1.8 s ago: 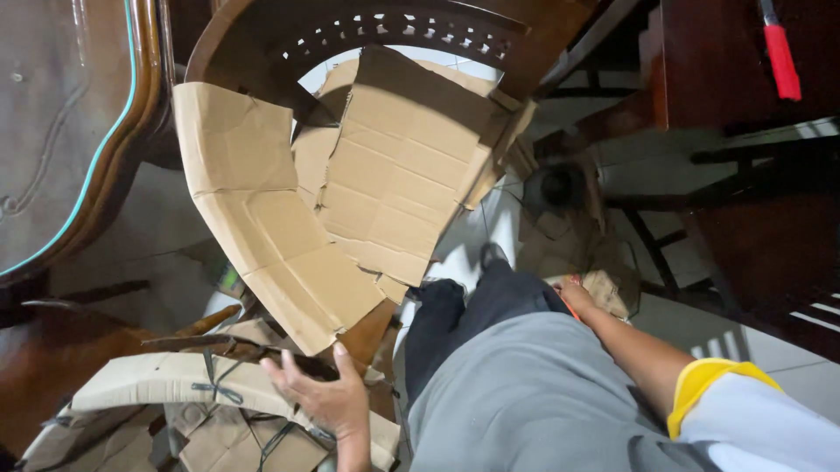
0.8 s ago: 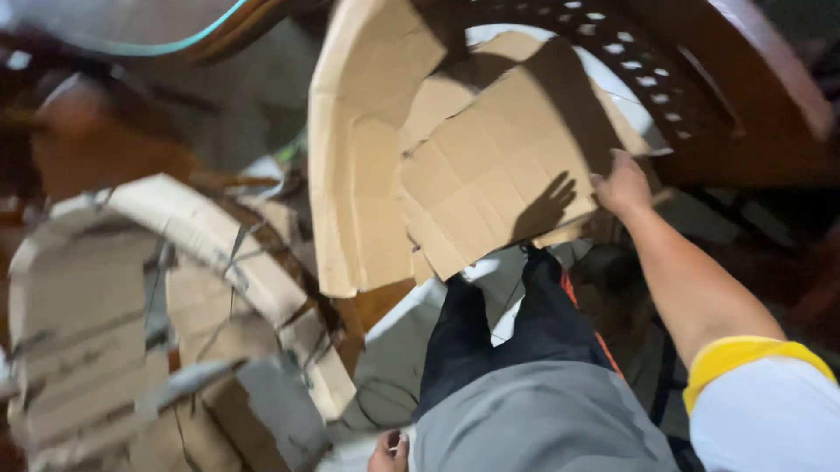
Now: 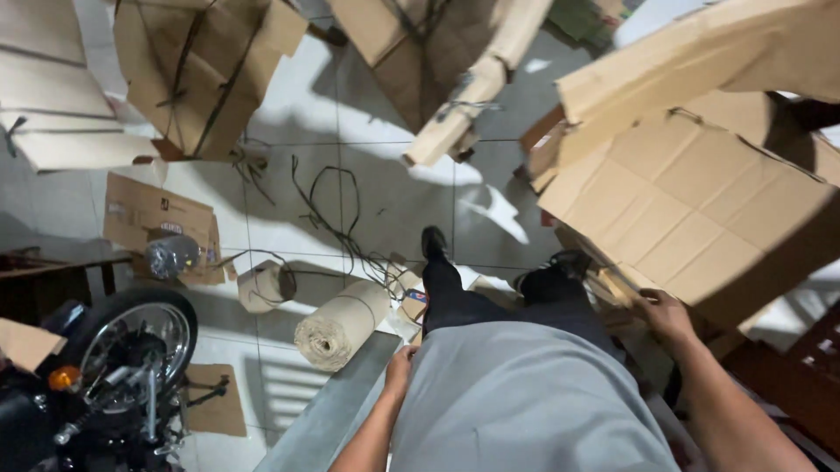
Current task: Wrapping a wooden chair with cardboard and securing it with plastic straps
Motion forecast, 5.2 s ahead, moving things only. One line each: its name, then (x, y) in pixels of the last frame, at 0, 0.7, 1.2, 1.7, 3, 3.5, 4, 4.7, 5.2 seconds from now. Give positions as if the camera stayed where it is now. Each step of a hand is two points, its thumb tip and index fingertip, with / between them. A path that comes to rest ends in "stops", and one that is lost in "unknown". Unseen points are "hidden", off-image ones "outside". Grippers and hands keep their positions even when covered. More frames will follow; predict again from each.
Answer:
black plastic strap: (341, 223) (341, 223) (341, 223) (341, 223) (292, 154) (355, 149) (417, 244) (448, 264) (502, 276)
left hand: (421, 356)/(423, 345) (360, 344)/(362, 342) (355, 286)/(357, 288) (373, 225)/(353, 224) (98, 116)/(98, 126) (115, 140)/(104, 152) (142, 96)/(140, 121) (409, 281)/(395, 285) (522, 299)/(502, 303)
right hand: (635, 300)/(639, 294) (486, 273)/(499, 270) (443, 279)/(476, 271) (468, 292)/(486, 270) (392, 199)/(395, 207) unknown

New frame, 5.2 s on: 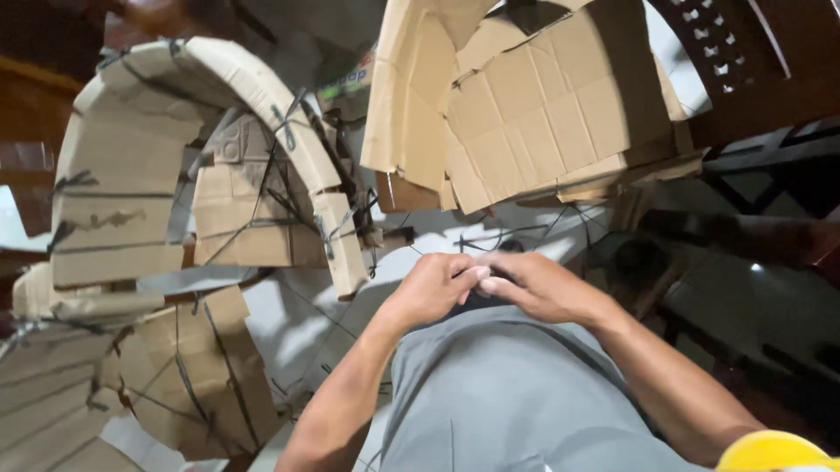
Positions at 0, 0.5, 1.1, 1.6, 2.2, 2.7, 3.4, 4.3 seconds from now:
black plastic strap: (478, 273) (523, 218) (452, 213) (451, 214) (439, 196) (453, 185) (469, 237) (415, 210)
long folded cardboard sheet: (413, 79) (413, 79) (410, 82) (409, 75) (410, 58) (410, 57) (431, 87) (397, 22)
left hand: (481, 274)/(476, 292) (403, 128)/(360, 106) (400, 135)/(383, 138) (397, 138)/(379, 143) (396, 142)/(381, 142) (378, 125)/(387, 140) (410, 176)/(419, 189) (385, 174)/(398, 174)
right hand: (475, 285)/(471, 280) (500, 190)/(502, 192) (429, 195)/(433, 202) (429, 180)/(429, 182) (430, 146)/(429, 169) (443, 157)/(439, 176) (449, 163)/(453, 166) (358, 132)/(396, 101)

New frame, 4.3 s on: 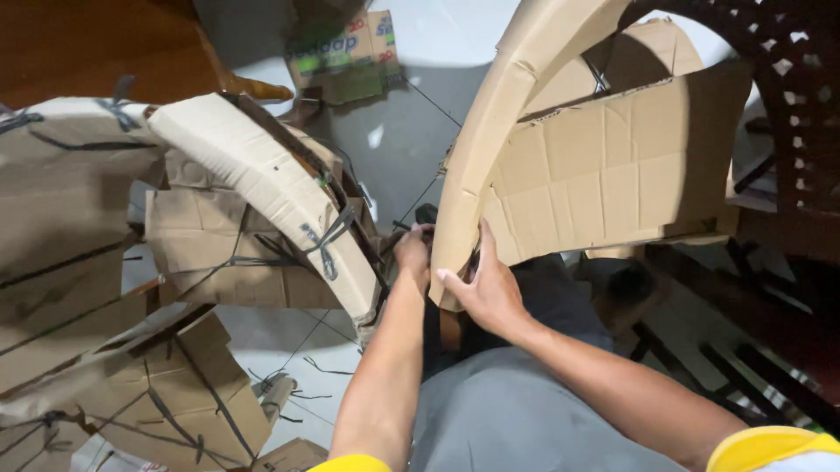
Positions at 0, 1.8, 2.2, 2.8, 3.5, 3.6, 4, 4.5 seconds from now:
black plastic strap: (428, 233) (473, 259) (541, 186) (522, 181) (544, 233) (551, 202) (546, 245) (538, 236)
long folded cardboard sheet: (496, 111) (509, 111) stops
left hand: (416, 226)/(430, 225) (469, 252)/(473, 263) (478, 244)/(476, 263) (452, 252)/(453, 271) (451, 277)/(459, 271) (453, 279)/(453, 279) (450, 274)/(452, 278) (437, 274)/(444, 271)

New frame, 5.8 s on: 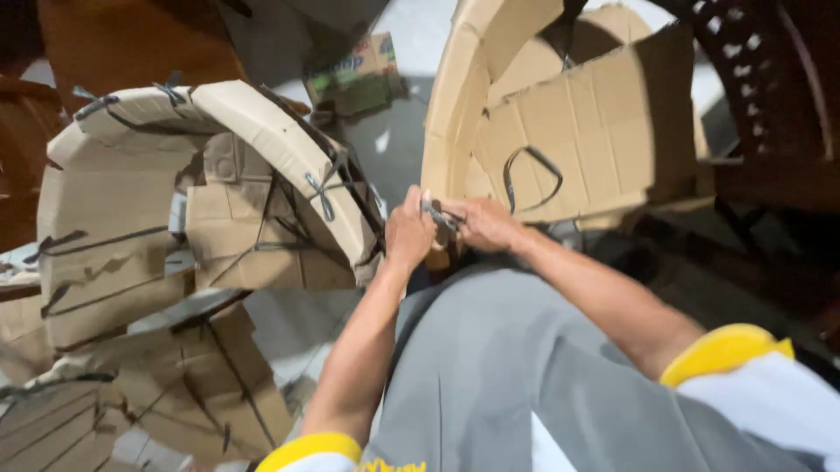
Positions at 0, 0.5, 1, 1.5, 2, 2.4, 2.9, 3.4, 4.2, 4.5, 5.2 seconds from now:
black plastic strap: (509, 186) (508, 170) (506, 184) (506, 189) (502, 190) (503, 191) (500, 192) (500, 192) (474, 181) (474, 178) (452, 174)
left hand: (426, 218)/(426, 206) (446, 217)/(445, 208) (448, 211)/(448, 209) (436, 205)/(437, 199) (438, 217)/(436, 209) (434, 224)/(421, 202) (432, 220)/(416, 212) (438, 220)/(430, 213) (412, 206)/(421, 207) (423, 202)/(432, 208) (415, 194)/(421, 203)
right hand: (456, 226)/(437, 212) (469, 183)/(467, 194) (454, 209)/(460, 214) (452, 220)/(455, 217) (440, 205)/(443, 203) (436, 208)/(437, 208) (441, 218)/(437, 211) (446, 214)/(445, 205) (449, 216)/(457, 235) (381, 209)/(393, 226) (450, 187)/(456, 210)

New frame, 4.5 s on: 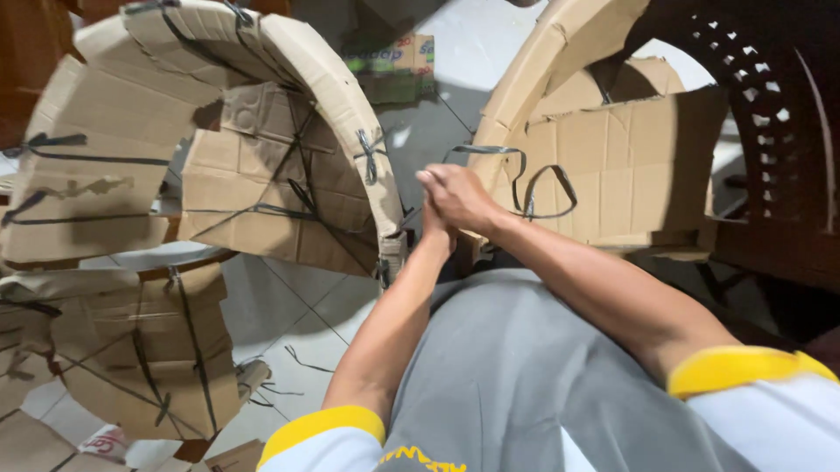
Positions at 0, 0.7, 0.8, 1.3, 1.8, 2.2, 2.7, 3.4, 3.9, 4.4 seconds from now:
black plastic strap: (517, 170) (496, 163) (493, 166) (478, 197) (478, 183) (466, 190) (466, 194) (474, 198) (498, 200) (493, 208)
left hand: (453, 188)/(459, 196) (446, 179)/(452, 187) (442, 179)/(449, 187) (469, 193)/(475, 186) (467, 179)/(469, 184) (455, 181)/(458, 184) (459, 201)/(455, 197) (462, 202)/(462, 205) (454, 205)/(455, 210) (455, 203)/(455, 198)
right hand: (425, 178)/(431, 199) (497, 171)/(500, 194) (502, 171)/(504, 197) (449, 148)/(456, 162) (469, 195)/(472, 170) (467, 194)/(469, 190) (471, 196)/(474, 192) (486, 199)/(490, 200) (510, 205)/(512, 209) (505, 217)/(503, 221)

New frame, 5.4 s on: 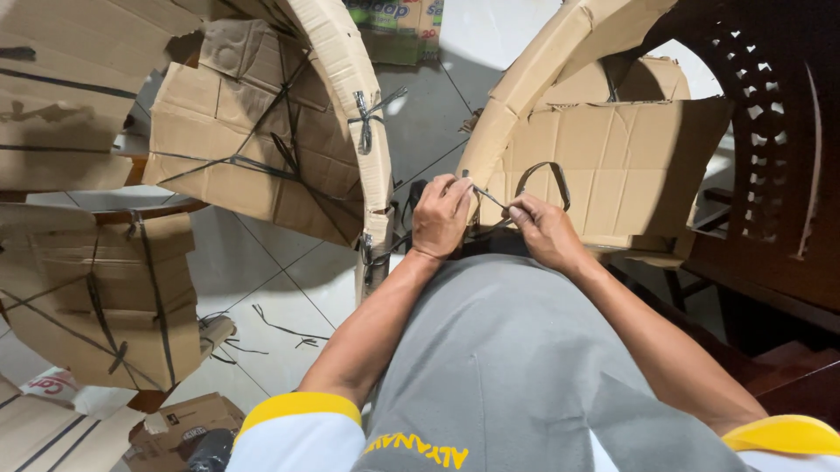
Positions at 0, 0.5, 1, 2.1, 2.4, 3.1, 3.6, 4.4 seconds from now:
black plastic strap: (496, 202) (503, 206) (506, 205) (494, 204) (484, 184) (486, 195) (492, 195) (512, 200)
right hand: (512, 209)/(504, 212) (518, 210)/(512, 216) (520, 212)/(513, 214) (471, 169)/(474, 161) (483, 173)/(497, 158) (507, 209)/(487, 211) (508, 207)/(488, 207) (514, 208)/(494, 203)

